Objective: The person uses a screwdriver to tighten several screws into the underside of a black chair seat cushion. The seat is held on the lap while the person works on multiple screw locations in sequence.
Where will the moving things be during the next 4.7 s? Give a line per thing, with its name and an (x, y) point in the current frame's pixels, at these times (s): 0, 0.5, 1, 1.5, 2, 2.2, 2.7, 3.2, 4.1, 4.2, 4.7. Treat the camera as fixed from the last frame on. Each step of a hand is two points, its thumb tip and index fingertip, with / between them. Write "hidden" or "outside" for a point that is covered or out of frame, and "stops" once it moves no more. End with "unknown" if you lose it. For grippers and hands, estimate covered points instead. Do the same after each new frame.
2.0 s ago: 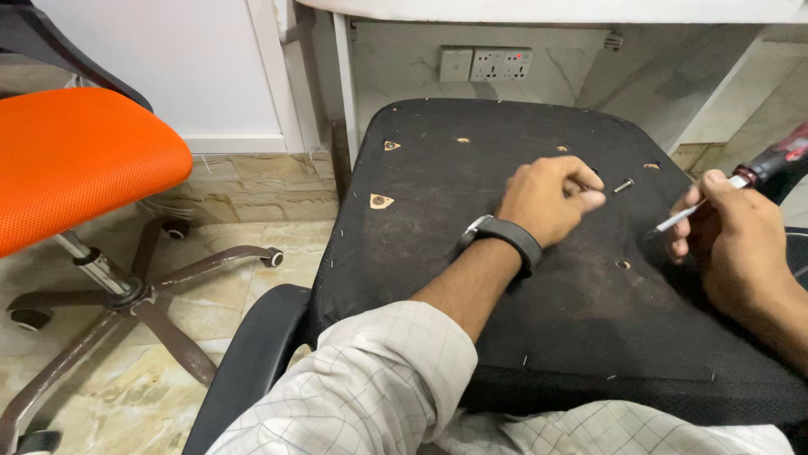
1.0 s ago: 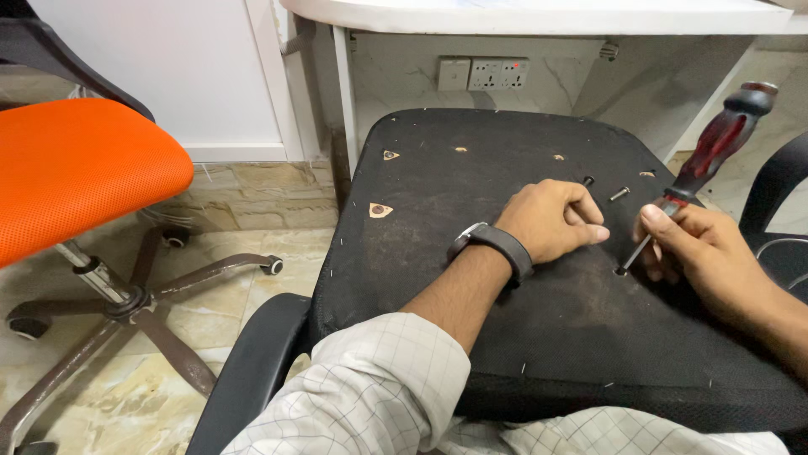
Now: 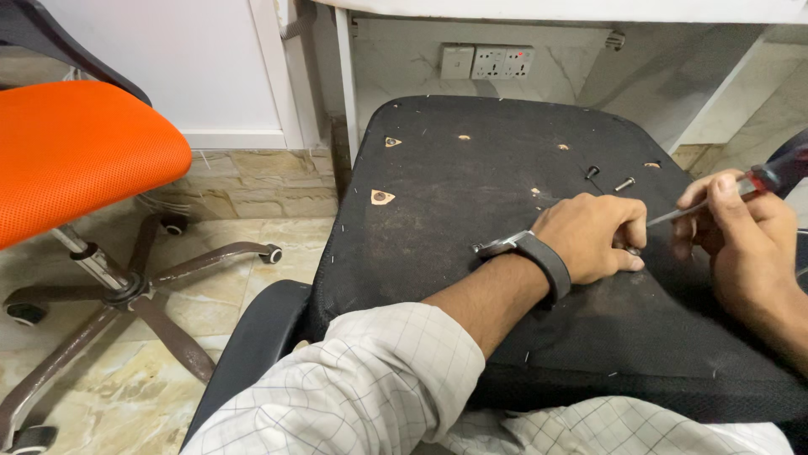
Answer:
red and black screwdriver: (752, 185) (757, 190) (733, 183) (723, 183) (711, 175) (723, 187) (691, 163) (694, 164) (709, 168) (715, 173) (706, 172)
left hand: (640, 265)/(632, 248) (642, 269)/(629, 248) (649, 267)/(634, 256) (645, 265)/(626, 249) (644, 265)/(625, 251) (641, 263)/(632, 248) (641, 260)/(623, 251) (643, 261)/(626, 254) (644, 262)/(630, 256) (641, 262)/(628, 256) (642, 264)/(619, 264)
right hand: (721, 182)/(689, 206) (734, 180)/(699, 213) (693, 197)/(674, 228) (676, 218)/(657, 222) (666, 223)/(644, 222) (660, 230)/(660, 243) (657, 219)/(638, 217) (654, 218)/(643, 222) (681, 209)/(663, 217) (681, 211)/(673, 218) (671, 216)/(652, 218)

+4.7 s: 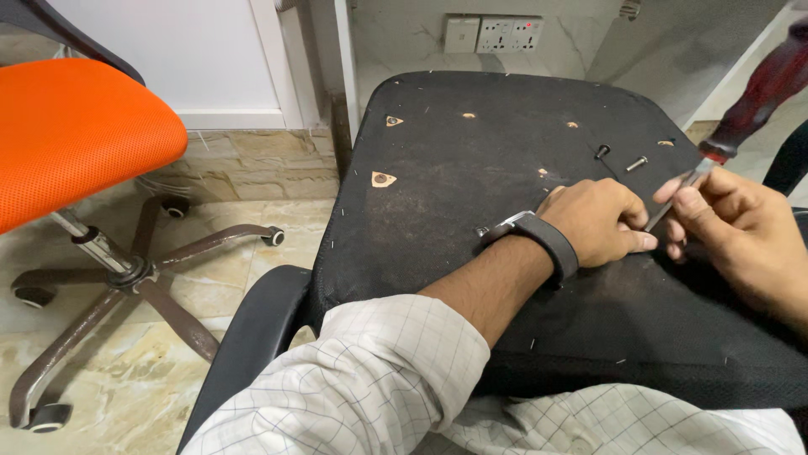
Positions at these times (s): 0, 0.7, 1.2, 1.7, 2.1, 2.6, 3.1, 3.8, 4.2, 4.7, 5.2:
red and black screwdriver: (721, 148) (732, 160) (722, 154) (705, 146) (713, 146) (732, 157) (737, 159) (732, 160) (715, 151) (703, 144) (721, 157)
left hand: (650, 245)/(625, 246) (649, 244)/(640, 231) (643, 245)/(632, 235) (646, 245)/(629, 241) (647, 248)/(634, 239) (648, 247)/(630, 237) (648, 245)/(636, 235) (648, 243)/(638, 229) (647, 246)/(633, 237) stops
right hand: (682, 195)/(662, 197) (665, 205)/(662, 217) (662, 202)/(662, 214) (674, 197)/(646, 205) (662, 207)/(660, 205) (679, 196)/(660, 207) (668, 205)/(668, 224) (661, 206)/(660, 217) (667, 204)/(654, 204) (677, 194)/(651, 193) (672, 199)/(659, 198)

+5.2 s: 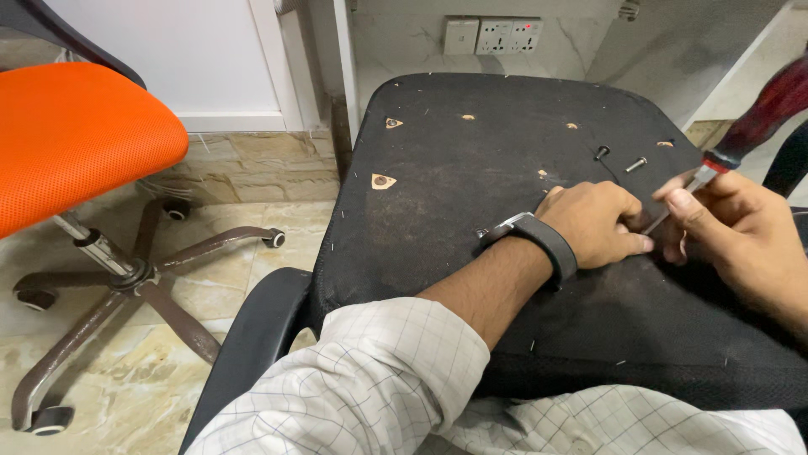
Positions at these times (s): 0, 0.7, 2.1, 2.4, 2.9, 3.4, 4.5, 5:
red and black screwdriver: (723, 158) (709, 152) (731, 163) (719, 154) (733, 162) (727, 158) (712, 141) (718, 155)
left hand: (647, 247)/(633, 235) (649, 246)/(626, 245) (648, 247)/(641, 233) (649, 247)/(635, 238) (647, 247)/(634, 237) (646, 247)/(633, 235) (645, 252)/(627, 241) (570, 199)/(570, 201)
right hand: (675, 199)/(661, 199) (681, 196)/(654, 196) (666, 204)/(667, 216) (682, 190)/(653, 205) (676, 189)/(652, 209) (668, 203)/(677, 218) (678, 188)/(675, 202) (720, 177)/(716, 191)

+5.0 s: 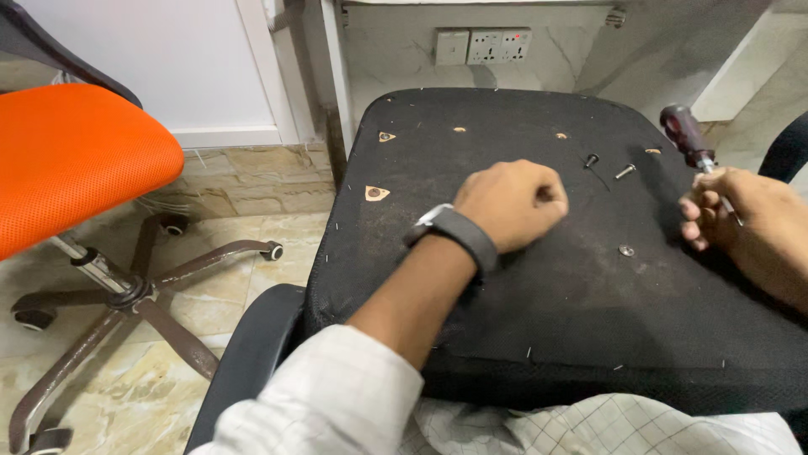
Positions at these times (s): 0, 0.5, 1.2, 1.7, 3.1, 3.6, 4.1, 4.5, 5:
red and black screwdriver: (701, 158) (724, 146) (718, 183) (732, 228) (668, 121) (690, 155) (671, 152) (688, 116) (643, 124)
black chair seat cushion: (533, 224) (530, 217) (520, 193) (507, 201) (487, 206) (481, 216) stops
small dark screw: (590, 162) (590, 162) (590, 162) (590, 162) (532, 161) (520, 168) (505, 177) (554, 240) (557, 265)
left hand: (558, 205)/(557, 207) (354, 238)/(313, 250) (344, 148)/(324, 164) (340, 135)/(315, 144) (537, 170)/(543, 167) (517, 181)/(528, 182) (512, 189)/(523, 176) (558, 256)/(575, 241) (562, 281)/(575, 262)
right hand: (704, 179)/(701, 193) (737, 166)/(727, 185) (722, 199)/(719, 212) (726, 239)/(696, 247) (682, 129)/(691, 146) (717, 165)/(727, 172) (704, 168)/(716, 186) (681, 137)/(677, 160) (628, 154)/(616, 176)

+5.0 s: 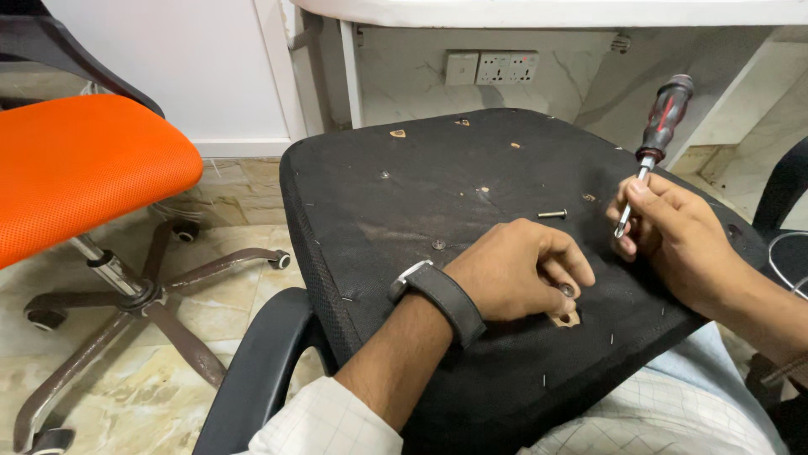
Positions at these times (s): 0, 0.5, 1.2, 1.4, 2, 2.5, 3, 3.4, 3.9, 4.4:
red and black screwdriver: (650, 155) (638, 165) (630, 196) (649, 196) (634, 193) (647, 208) (645, 204) (655, 209) (637, 199) (644, 197)
left hand: (569, 306)/(582, 287) (580, 318)/(565, 298) (583, 324)/(563, 305) (581, 322)/(558, 304) (589, 320)/(568, 305) (586, 319)/(559, 301) stops
right hand: (636, 184)/(624, 204) (615, 214)/(607, 226) (592, 265)/(589, 263) (602, 262)/(597, 255) (596, 262)/(588, 257) (603, 269)/(580, 270) (597, 264)/(581, 271) (587, 271)/(588, 266) (600, 257)/(592, 264) (603, 251)/(590, 259)

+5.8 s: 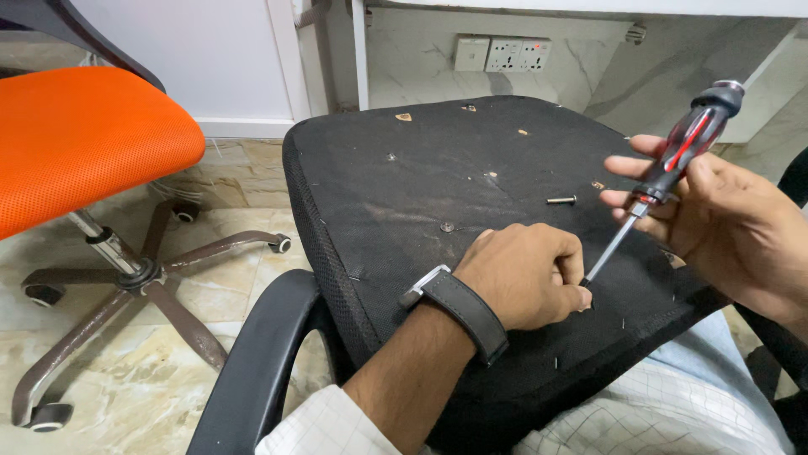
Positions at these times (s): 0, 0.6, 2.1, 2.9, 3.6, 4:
right hand: (694, 161)/(640, 149) (673, 179)/(653, 184) (659, 192)/(632, 190) (658, 187)/(636, 192) (660, 191)/(634, 179) (666, 190)/(638, 171)

